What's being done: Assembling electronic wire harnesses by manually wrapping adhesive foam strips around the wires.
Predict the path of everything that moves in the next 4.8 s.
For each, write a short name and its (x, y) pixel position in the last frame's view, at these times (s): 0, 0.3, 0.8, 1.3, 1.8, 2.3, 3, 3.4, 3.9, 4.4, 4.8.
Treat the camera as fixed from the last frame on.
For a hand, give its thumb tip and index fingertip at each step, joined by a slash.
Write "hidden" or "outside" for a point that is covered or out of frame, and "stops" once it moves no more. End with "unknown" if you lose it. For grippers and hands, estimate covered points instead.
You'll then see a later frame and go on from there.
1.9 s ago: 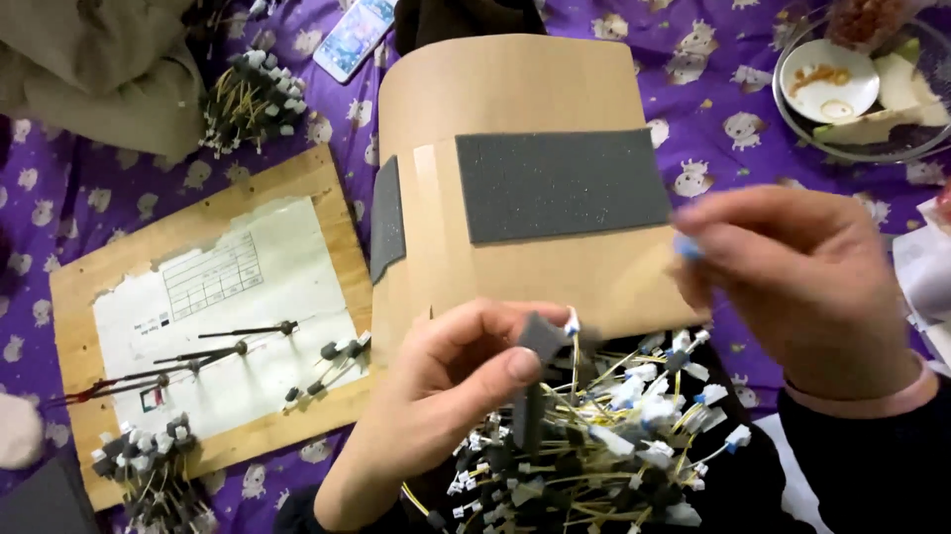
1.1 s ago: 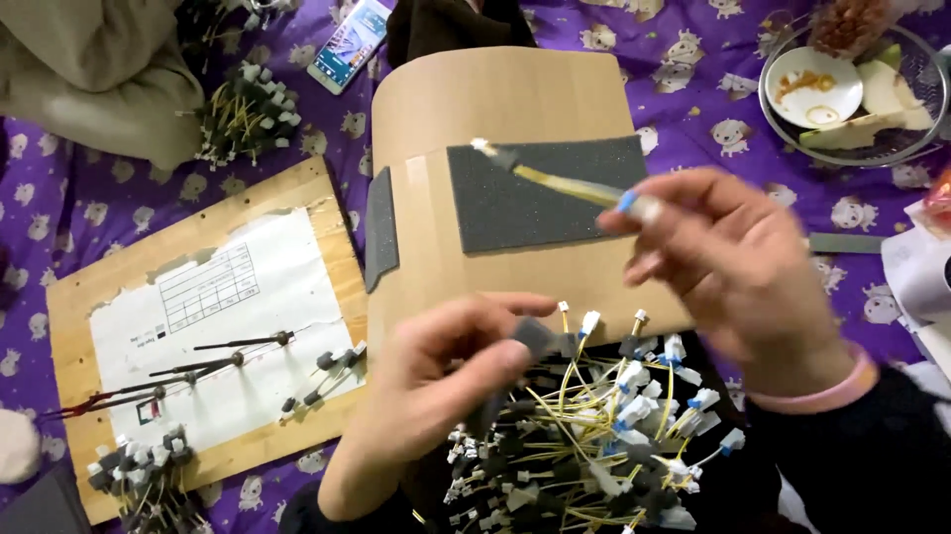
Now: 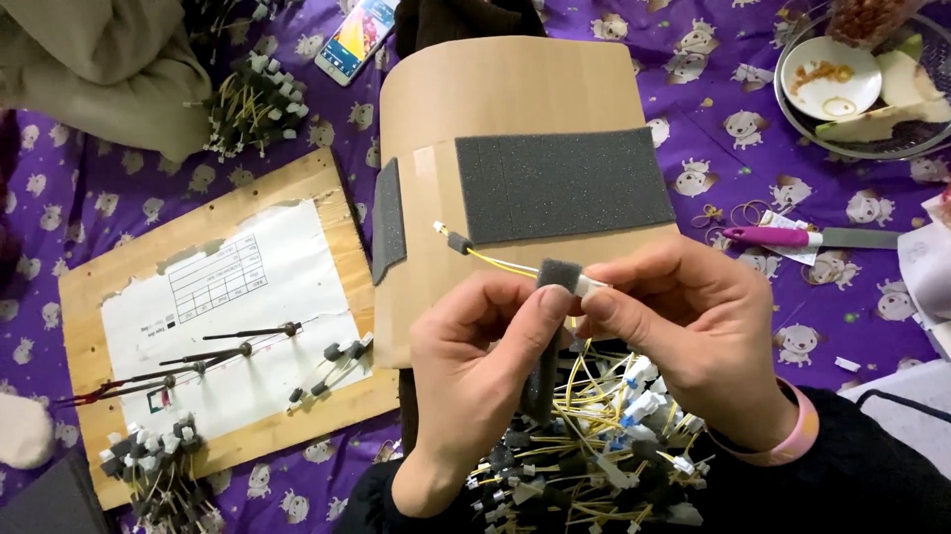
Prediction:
yellow wire harness with white connectors: (508, 266) (515, 258) (501, 248) (508, 321) (515, 316) (517, 334) (514, 333) (517, 341) (522, 354) (533, 346) (521, 354)
gray foam strip: (550, 319) (548, 307) (551, 287) (538, 268) (533, 273) (551, 302) (554, 318) (557, 324) (567, 332) (558, 331) (547, 351)
left hand: (553, 305)/(557, 311) (554, 302)/(555, 308) (559, 312)/(558, 275) (520, 275)/(488, 266) (555, 299)/(554, 295) (567, 346)/(569, 301) (562, 358)/(567, 295) (570, 365)/(570, 305) (578, 379)/(577, 312) (559, 361)/(571, 301) (555, 365)/(542, 354)
right hand: (595, 314)/(597, 283) (585, 331)/(590, 298) (597, 310)/(596, 287) (586, 348)/(573, 320) (591, 338)/(583, 303) (600, 345)/(594, 290) (600, 352)/(595, 306) (605, 347)/(604, 305) (607, 343)/(609, 314) (584, 341)/(573, 286) (564, 352)/(567, 341)

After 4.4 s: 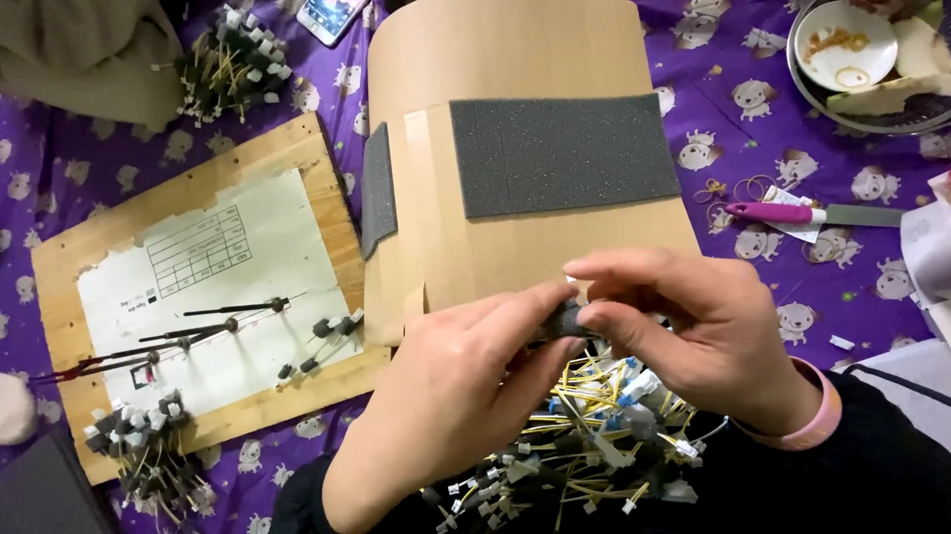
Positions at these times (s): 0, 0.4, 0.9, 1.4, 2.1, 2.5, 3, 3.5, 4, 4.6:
yellow wire harness with white connectors: (538, 338) (528, 345) (315, 326) (303, 338) stops
gray foam strip: (565, 320) (554, 342) (320, 312) stops
yellow wire harness with white connectors: hidden hidden hidden hidden (506, 295) (603, 189) (625, 158) (620, 196) (510, 210) (511, 222)
gray foam strip: hidden hidden hidden hidden hidden (459, 174) (356, 85) (534, 276) (568, 258) (560, 240)
left hand: (563, 349)/(577, 285) (559, 353)/(545, 341) (316, 321)/(312, 310) (473, 352)/(455, 283) (455, 335)/(462, 311) (468, 246)/(456, 186) (288, 58)/(263, 18) (538, 283)/(536, 208) (545, 277)/(548, 273) (544, 267)/(548, 272)
right hand: (589, 327)/(578, 269) (568, 339)/(571, 328) (626, 305)/(560, 306) (578, 391)/(585, 395) (638, 308)/(590, 237) (617, 230)/(586, 217) (642, 196)/(615, 200) (631, 219)/(603, 224) (611, 248)/(560, 194) (606, 273)/(608, 243)

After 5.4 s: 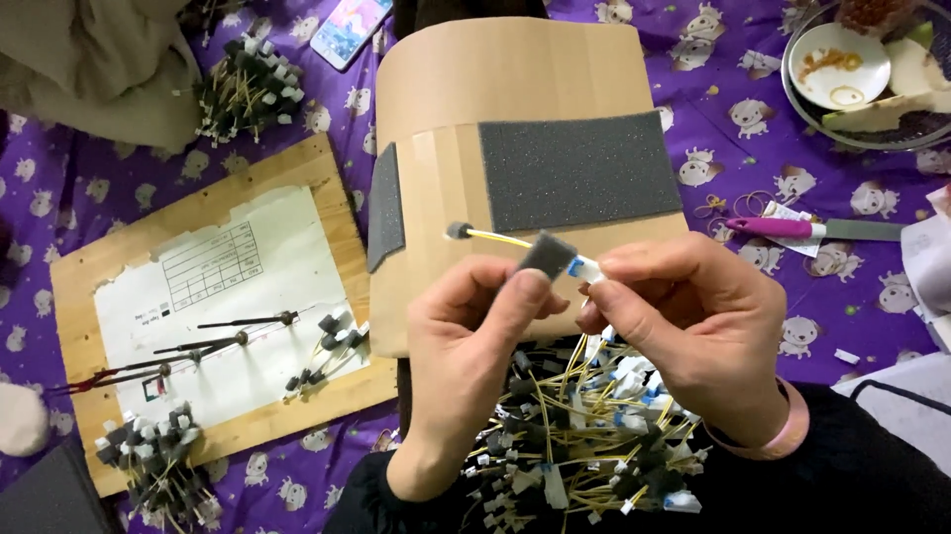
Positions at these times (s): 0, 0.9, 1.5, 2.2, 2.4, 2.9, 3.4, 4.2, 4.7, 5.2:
yellow wire harness with white connectors: (513, 242) (526, 242) (523, 243) (520, 275) (520, 330) (527, 335) (538, 342) (543, 354) stops
gray foam strip: (545, 260) (563, 269) (545, 284) (579, 248) (551, 279) (556, 281) (576, 313) (570, 326) (584, 323) (588, 327)
left hand: (535, 287)/(543, 286) (558, 298)/(564, 293) (566, 292)/(563, 298) (512, 318)/(511, 302) (546, 267)/(529, 271) (566, 308)/(570, 266) (590, 362)/(589, 284) (588, 374)/(598, 321) (598, 374)/(602, 315) (599, 360)/(585, 307)
right hand: (600, 306)/(610, 275) (603, 308)/(614, 276) (582, 319)/(589, 299) (612, 329)/(606, 306) (596, 358)/(583, 348) (603, 339)/(599, 309) (619, 312)/(626, 282) (614, 346)/(609, 306) (623, 331)/(629, 307) (620, 310)/(601, 296)

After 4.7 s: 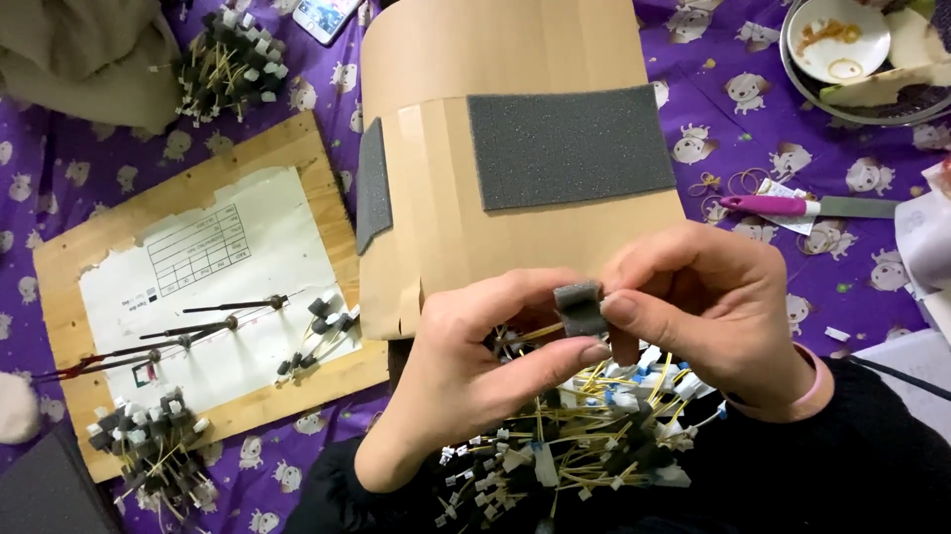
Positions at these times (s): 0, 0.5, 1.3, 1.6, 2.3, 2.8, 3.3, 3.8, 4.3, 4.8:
yellow wire harness with white connectors: (535, 332) (538, 337) (346, 272) (309, 316) hidden hidden (281, 339) stops
gray foam strip: (580, 309) (583, 312) (375, 257) (322, 302) hidden hidden (286, 314) stops
yellow wire harness with white connectors: hidden hidden hidden hidden (561, 323) (567, 333) (574, 332) (587, 329) (554, 290) (537, 226)
gray foam strip: hidden hidden hidden hidden (488, 158) (262, 54) (540, 301) (439, 316) (525, 334) (515, 314)
left hand: (592, 361)/(596, 299) (593, 347)/(579, 292) (374, 289)/(357, 253) (315, 318)/(307, 302) (497, 212)/(487, 171) (241, 37)/outside (527, 325)/(536, 287) (431, 344)/(445, 328) (527, 303)/(541, 311) (497, 291)/(513, 277)
right hand: (618, 316)/(624, 291) (615, 295)/(595, 281) (603, 271)/(575, 254) (586, 302)/(587, 292) (575, 307)/(554, 285) (574, 325)/(539, 277) (578, 364)/(546, 338) (680, 328)/(666, 293) (610, 272)/(596, 248) (647, 225)/(629, 196)

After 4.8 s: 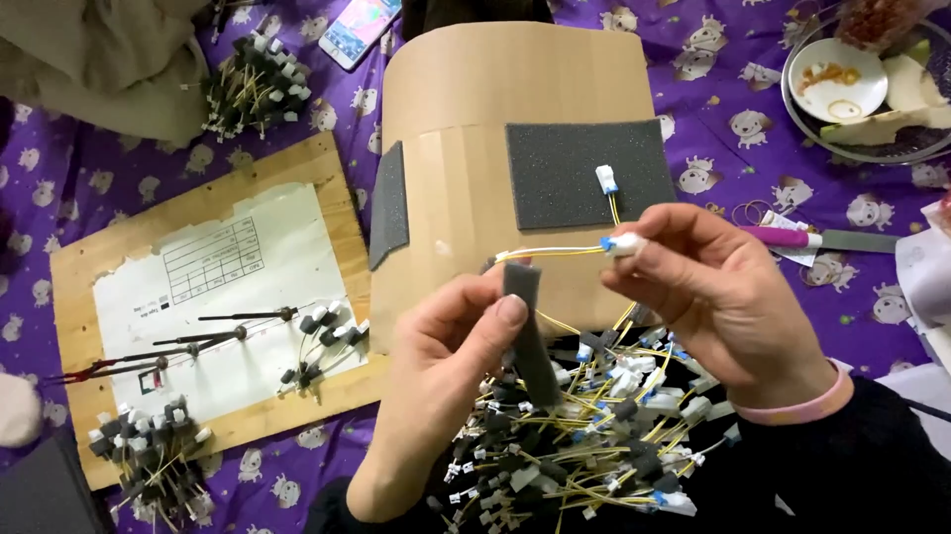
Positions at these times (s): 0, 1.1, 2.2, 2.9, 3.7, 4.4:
yellow wire harness with white connectors: (550, 251) (541, 287) (537, 316) (510, 233) (518, 233) (519, 237)
gray foam strip: (528, 334) (516, 270) (483, 227) (390, 216) (565, 276) (567, 273)
left hand: (512, 311)/(526, 299) (517, 301)/(504, 270) (543, 267)/(502, 216) (411, 265)/(402, 226) (560, 297)/(567, 307) (576, 303)/(573, 299)
right hand: (654, 255)/(637, 227) (552, 279)/(547, 287) (558, 289)/(548, 293) (598, 277)/(583, 248) (597, 320)/(603, 280) (602, 306)/(613, 279)

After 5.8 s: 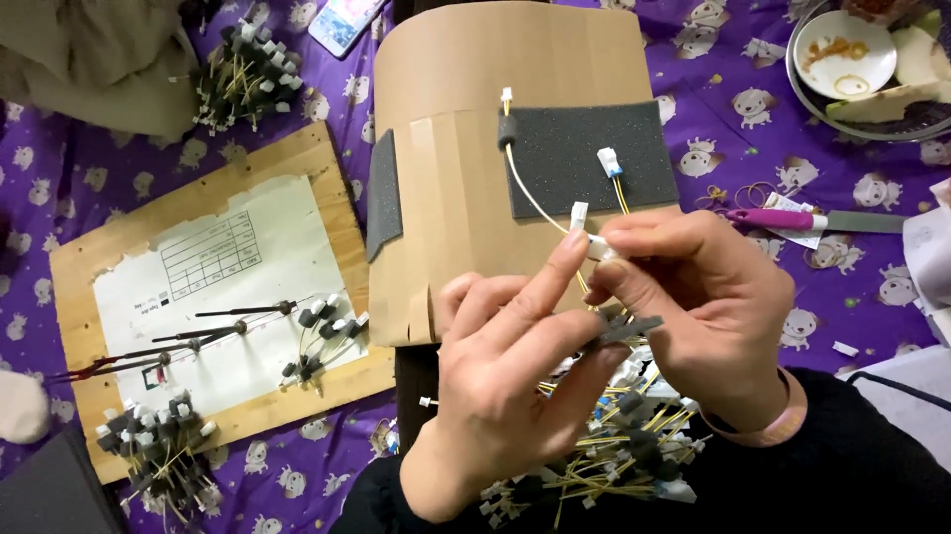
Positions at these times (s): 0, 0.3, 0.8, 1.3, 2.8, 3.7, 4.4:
yellow wire harness with white connectors: (528, 196) (519, 197) (520, 240) (504, 211) (481, 255) (479, 314) (516, 311)
gray foam strip: (621, 331) (519, 280) (498, 247) (557, 260) (564, 246) (552, 262) (561, 287)
left hand: (620, 340)/(607, 326) (534, 301)/(526, 296) (558, 287)/(521, 259) (563, 291)/(561, 289) (531, 292)/(486, 203) (557, 291)/(557, 255) (566, 337)/(575, 270)
right hand: (600, 281)/(614, 248) (596, 287)/(607, 255) (576, 304)/(585, 269) (590, 290)/(601, 253) (599, 312)/(610, 283) (597, 315)/(597, 280) (604, 326)/(611, 274)

